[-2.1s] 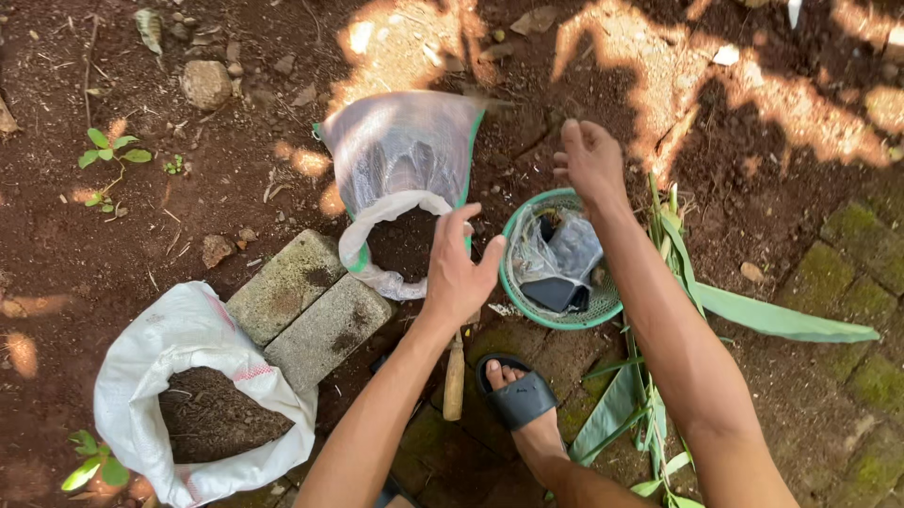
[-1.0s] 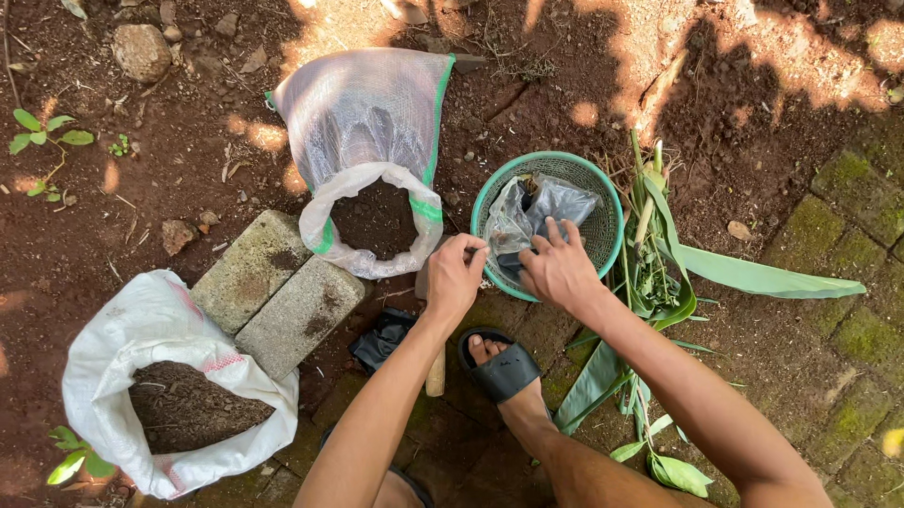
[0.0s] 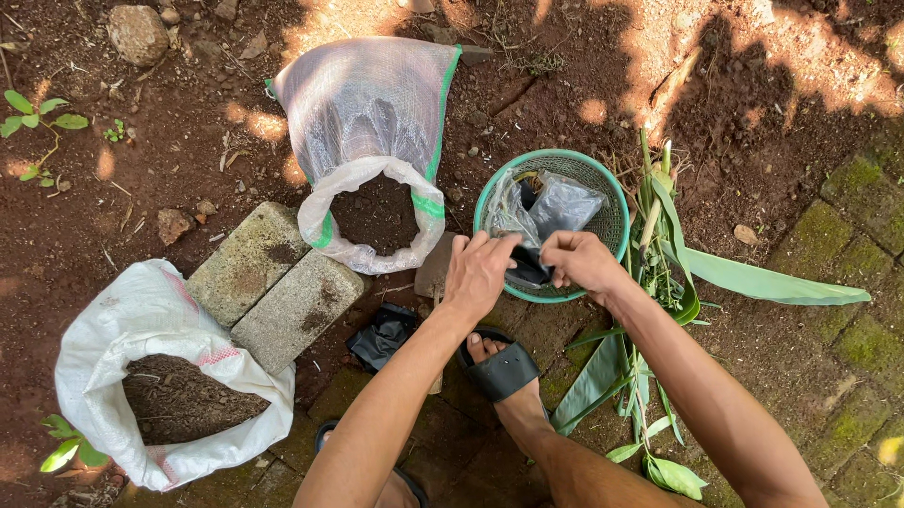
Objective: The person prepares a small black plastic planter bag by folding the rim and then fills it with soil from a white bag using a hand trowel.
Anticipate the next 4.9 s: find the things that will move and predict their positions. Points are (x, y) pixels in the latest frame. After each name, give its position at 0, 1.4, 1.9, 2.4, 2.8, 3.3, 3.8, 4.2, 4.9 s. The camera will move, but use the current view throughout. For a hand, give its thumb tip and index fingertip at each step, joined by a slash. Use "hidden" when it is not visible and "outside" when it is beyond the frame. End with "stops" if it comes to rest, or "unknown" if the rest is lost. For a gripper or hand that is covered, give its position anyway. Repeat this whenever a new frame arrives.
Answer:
black plastic planter bag: (528, 264) (172, 425) (191, 407) (215, 397) (224, 384) (232, 368) (238, 370) (210, 358) (225, 337)
left hand: (517, 259)/(518, 240) (211, 384)/(224, 362) (229, 375)/(234, 369) (246, 373)/(249, 359) (255, 367)/(256, 352) (260, 362)/(263, 349) (233, 338)/(240, 332) (250, 339)/(242, 339) (256, 336)/(259, 339)
right hand: (543, 261)/(543, 260) (237, 359)/(240, 359) (243, 372)/(253, 359) (263, 356)/(264, 356) (268, 347)/(272, 352) (273, 343)/(277, 352) (250, 337)/(258, 327) (234, 335)/(258, 332) (264, 329)/(267, 325)

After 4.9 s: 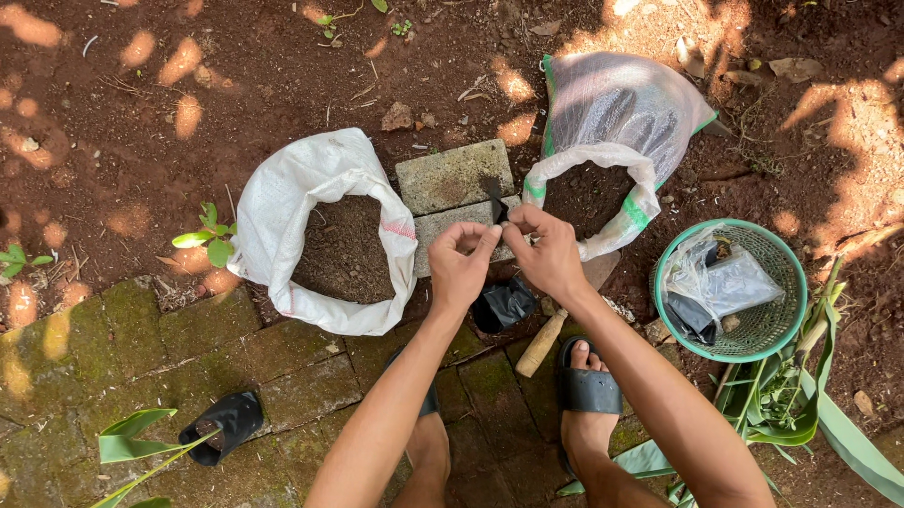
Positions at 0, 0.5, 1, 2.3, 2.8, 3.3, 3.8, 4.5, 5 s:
black plastic planter bag: (499, 212) (497, 224) (494, 231) (500, 248) (515, 290) (524, 291) stops
black plastic planter bag: hidden hidden hidden hidden hidden (690, 311) (694, 300) (535, 242) (488, 253)
left hand: (500, 228)/(492, 233) (464, 232)/(474, 221) (481, 235)/(477, 239) (458, 268)/(464, 235) (539, 300)/(523, 277) (663, 312)/(655, 306) (687, 283)/(682, 291) (521, 248)/(528, 234) (472, 249)/(482, 247)
right hand: (505, 227)/(507, 226) (533, 224)/(538, 228) (532, 239)/(536, 244) (545, 262)/(533, 234) (557, 279)/(555, 268) (673, 331)/(693, 319) (687, 300)/(697, 305) (536, 236)/(534, 258) (494, 239)/(488, 244)

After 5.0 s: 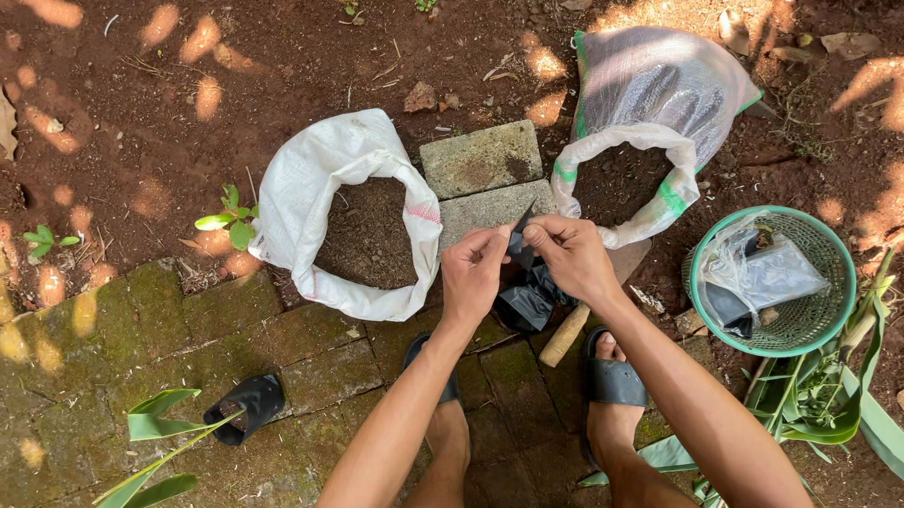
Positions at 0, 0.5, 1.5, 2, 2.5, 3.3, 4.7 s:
black plastic planter bag: (520, 237) (519, 236) (525, 221) (521, 235) (517, 237) (520, 229) (478, 221)
left hand: (505, 232)/(515, 230) (508, 232)/(513, 233) (490, 233)/(495, 223) (501, 247)/(503, 216) (470, 260)/(484, 218) (486, 252)/(482, 234) (467, 238)/(450, 237)
right hand: (526, 223)/(519, 228) (516, 226)/(512, 236) (559, 226)/(567, 243) (550, 249)/(554, 231) (565, 248)/(551, 214) (555, 227)/(562, 220) (581, 258)/(588, 252)

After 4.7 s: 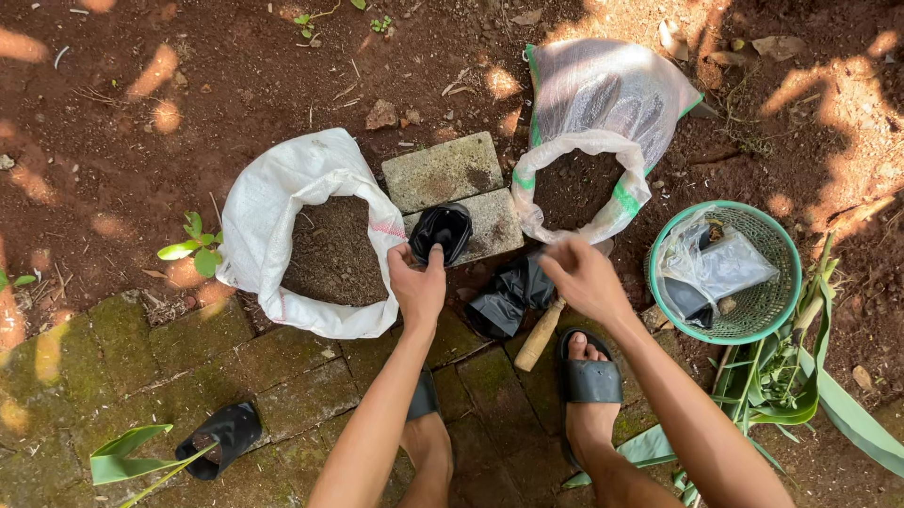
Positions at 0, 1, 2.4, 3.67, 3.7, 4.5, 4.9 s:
black plastic planter bag: (441, 233) (477, 233) (293, 293) (335, 293) (336, 293) (335, 296) (326, 290)
hand trowel with wooden handle: (561, 303) (579, 295) (342, 315) (327, 273) (330, 272) (352, 294) (349, 297)
left hand: (431, 250)/(415, 250) (452, 244)/(453, 249) (281, 321)/(284, 324) (311, 315)/(306, 315) (312, 314)/(306, 314) (315, 295)/(311, 302) (320, 287)/(320, 298)
right hand: (542, 262)/(550, 255) (574, 292)/(566, 306) (349, 348)/(363, 322) (382, 301)/(383, 274) (385, 297)/(385, 270) (418, 303)/(405, 275) (404, 300)/(397, 277)

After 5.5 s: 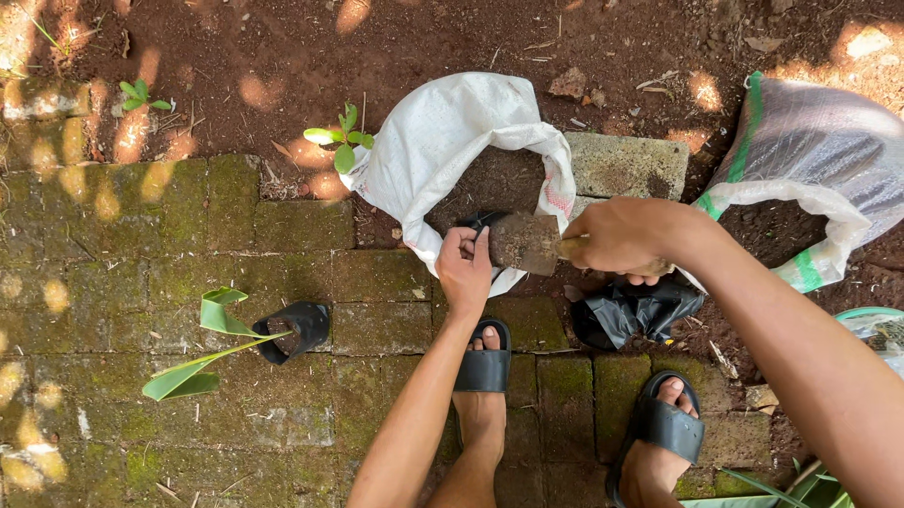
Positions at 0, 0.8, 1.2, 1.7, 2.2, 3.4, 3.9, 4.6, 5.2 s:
black plastic planter bag: (484, 236) (476, 233) (467, 231) (467, 229) (467, 233) (470, 226) stops
hand trowel with wooden handle: (559, 247) (561, 199) (528, 191) (540, 204) (541, 243) (511, 190) (538, 218) (541, 243) (541, 239)
left hand: (480, 231)/(477, 239) (451, 247)/(454, 251) (442, 246)/(444, 251) (442, 240)/(442, 246) (459, 240)/(461, 249) (446, 243)/(450, 251) (452, 245)/(455, 251) (457, 242)/(458, 252) (460, 243)/(457, 249)
right hand: (583, 262)/(580, 254) (576, 239)/(583, 237) (536, 223)/(542, 214) (585, 230)/(577, 207) (579, 259)/(571, 241) (520, 207)/(523, 196) (586, 244)/(572, 223) (576, 284)/(562, 255) (578, 298)/(552, 271)

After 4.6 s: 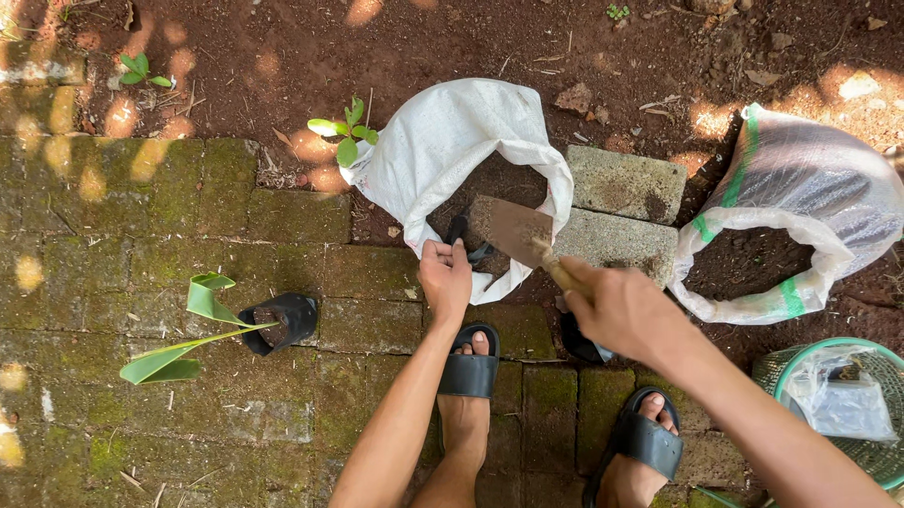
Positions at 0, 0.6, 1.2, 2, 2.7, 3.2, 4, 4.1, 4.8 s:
hand trowel with wooden handle: (541, 251) (541, 247) (551, 240) (533, 202) (529, 204) (530, 206) (528, 205) (527, 205) (513, 223)
left hand: (455, 244)/(456, 255) (458, 245)/(455, 251) (448, 236)/(449, 239) (426, 248)/(426, 249) (432, 253)/(431, 254) (432, 247)/(434, 253) (438, 250)/(440, 253) (442, 250)/(437, 251) (439, 255)/(441, 263)
right hand: (574, 295)/(561, 264) (575, 308)/(551, 279) (580, 301)/(561, 269) (540, 262)/(538, 238) (505, 221)/(503, 212) (487, 237)/(495, 239) (553, 234)/(558, 221) (574, 229)/(581, 219) (530, 264)/(538, 245)

